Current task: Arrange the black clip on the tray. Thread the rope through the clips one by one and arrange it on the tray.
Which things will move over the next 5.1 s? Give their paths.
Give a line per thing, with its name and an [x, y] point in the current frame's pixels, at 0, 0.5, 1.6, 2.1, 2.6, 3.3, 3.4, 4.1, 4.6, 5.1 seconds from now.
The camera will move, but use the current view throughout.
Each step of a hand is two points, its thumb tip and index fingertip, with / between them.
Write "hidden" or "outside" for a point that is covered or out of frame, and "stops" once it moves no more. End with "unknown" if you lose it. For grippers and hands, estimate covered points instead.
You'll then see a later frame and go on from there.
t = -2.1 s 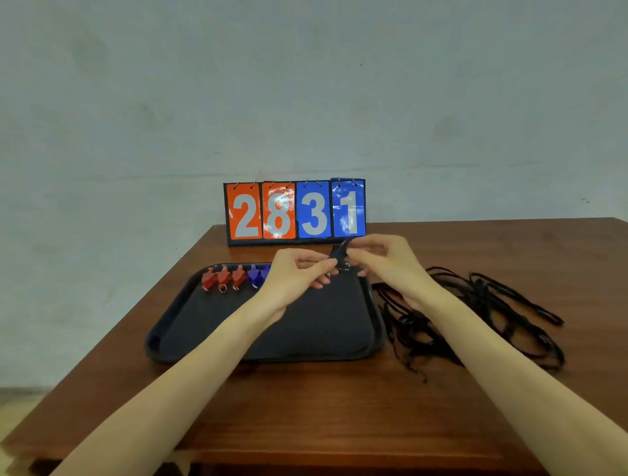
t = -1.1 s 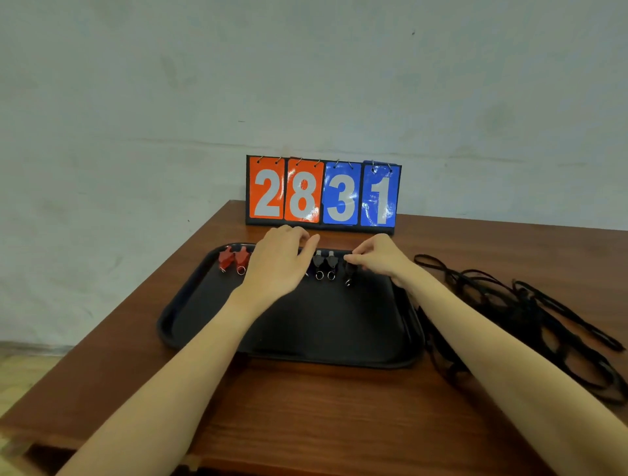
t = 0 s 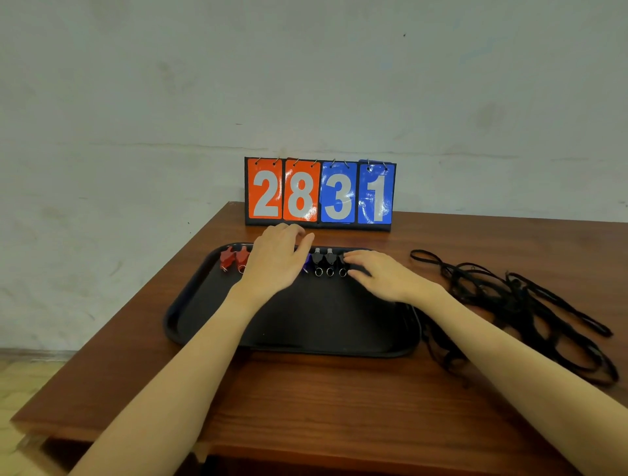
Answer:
black lanyard rope: hidden hidden [497, 293] [555, 274] [478, 243] [453, 284] [458, 280] [314, 261] [311, 282] [311, 284]
left hand: [311, 233]/[304, 228] [338, 253]/[335, 239] [472, 272]/[474, 266] [411, 210]/[422, 210] [313, 213]/[318, 209] [389, 191]/[395, 192] [353, 183]/[356, 183] [202, 247]/[197, 246] [207, 264]/[205, 263] [211, 266]/[196, 259]
right hand: [348, 270]/[341, 256] [414, 266]/[408, 258] [460, 250]/[439, 270] [491, 251]/[483, 273] [529, 237]/[530, 266] [385, 274]/[377, 269] [406, 257]/[414, 287] [392, 257]/[388, 268] [385, 268]/[388, 277] [386, 268]/[399, 264]

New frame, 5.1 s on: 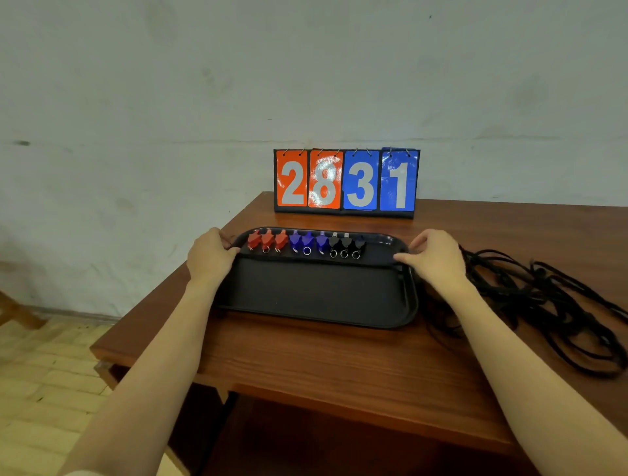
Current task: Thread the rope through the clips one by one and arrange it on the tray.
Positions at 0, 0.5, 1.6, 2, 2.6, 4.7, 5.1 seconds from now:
black lanyard rope: hidden hidden [471, 277] [477, 285] [494, 249] hidden hidden
left hand: [238, 246]/[226, 239] [307, 232]/[307, 218] [445, 282]/[435, 281] [440, 298]/[444, 297] [379, 220]/[383, 219] unknown
right hand: [395, 251]/[409, 248] [434, 288]/[435, 285] [443, 254]/[445, 259] [457, 273]/[460, 271] [451, 222]/[458, 259] unknown

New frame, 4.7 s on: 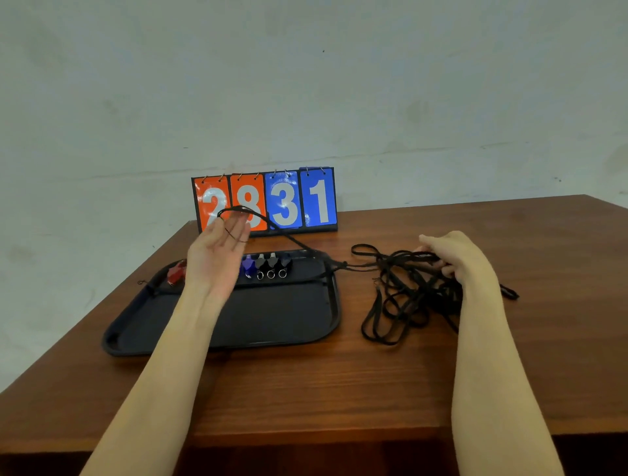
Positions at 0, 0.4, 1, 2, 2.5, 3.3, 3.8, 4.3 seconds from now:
black lanyard rope: hidden hidden [291, 308] [230, 255] [222, 286] [225, 294] stops

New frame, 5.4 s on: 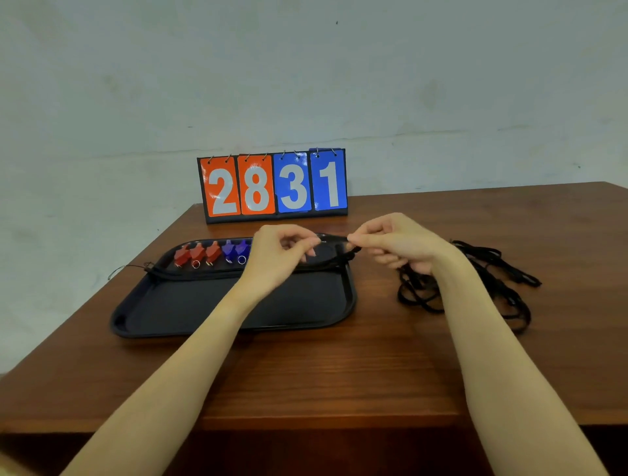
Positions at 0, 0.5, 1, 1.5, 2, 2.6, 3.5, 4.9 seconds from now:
black lanyard rope: [397, 257] [315, 215] [263, 239] [249, 275] [248, 280] stops
black lanyard rope: hidden hidden hidden hidden hidden hidden [409, 248] [339, 218]
left hand: [315, 239]/[320, 235] [197, 214]/[199, 211] [139, 237]/[138, 234] [139, 268]/[139, 266] [141, 270]/[140, 269] [234, 245]/[227, 231] [345, 236]/[350, 229] [245, 215]/[242, 219]
right hand: [349, 240]/[347, 250] [391, 206]/[390, 225] [367, 230]/[365, 233] [338, 250]/[350, 251] [335, 260]/[345, 257] [418, 256]/[407, 257] [383, 222]/[379, 220] [384, 203]/[409, 227]

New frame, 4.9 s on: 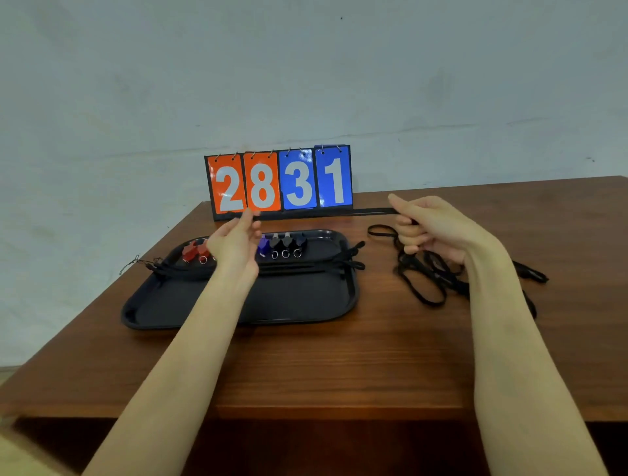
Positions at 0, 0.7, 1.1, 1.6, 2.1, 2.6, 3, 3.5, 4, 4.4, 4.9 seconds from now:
black lanyard rope: [339, 213] [254, 243] [250, 271] [253, 278] stops
tangled bunch of black ropes: [453, 275] [453, 275] [453, 275] [453, 275] [453, 275] [453, 275] [453, 275] [465, 273] [457, 259] [441, 261] [435, 265]
left hand: [249, 211]/[247, 215] [150, 235]/[139, 235] [155, 260]/[144, 258] [160, 269]/[149, 268] [163, 263]/[136, 257] [278, 233]/[272, 225] [345, 223]/[341, 216] [352, 239]/[354, 233] [364, 246]/[368, 241] [379, 239]/[378, 217] [393, 253]/[396, 252]
right hand: [386, 198]/[410, 221] [340, 237]/[332, 237] [340, 256]/[338, 260] [342, 263]/[342, 264] [340, 267]/[346, 261] [393, 231]/[397, 234] [419, 218]/[420, 226] [408, 264]/[424, 263] [431, 212]/[432, 209] [412, 199]/[412, 193] [410, 203]/[398, 195]

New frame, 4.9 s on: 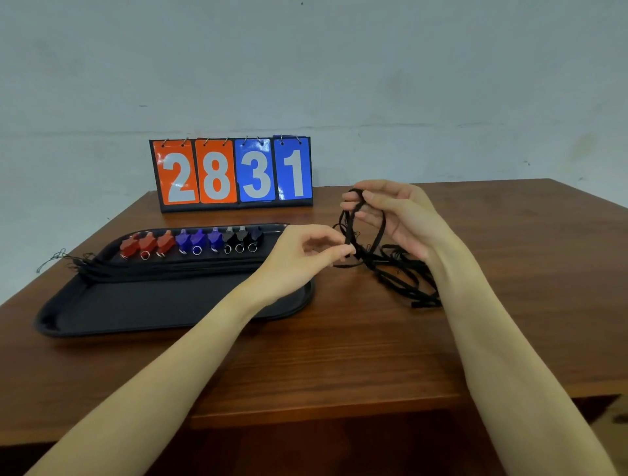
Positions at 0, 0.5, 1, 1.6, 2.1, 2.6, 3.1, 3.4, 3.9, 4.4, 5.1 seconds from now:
black lanyard rope: hidden hidden [345, 235] [396, 192] [432, 184] [410, 200] [396, 224] [401, 215] [400, 239] [397, 247] [412, 243]
tangled bunch of black ropes: [388, 259] [407, 275] [406, 280] [427, 275] [439, 291] stops
left hand: [348, 247]/[352, 247] [325, 222]/[313, 250] [316, 194]/[324, 201] [388, 229]/[390, 200] [381, 251]/[385, 253] [372, 203]/[381, 203] [348, 193]/[359, 200] [336, 216]/[339, 220] [340, 230]/[358, 213] [348, 219]/[350, 205] [355, 202]/[339, 202]
right hand: [366, 196]/[355, 189] [435, 216]/[429, 205] [383, 242]/[363, 230] [421, 163]/[404, 159] [475, 157]/[471, 149] [450, 171]/[444, 166] [413, 172]/[402, 184] [451, 190]/[432, 187] [419, 203]/[423, 196] [367, 194]/[367, 236] [373, 194]/[380, 220]

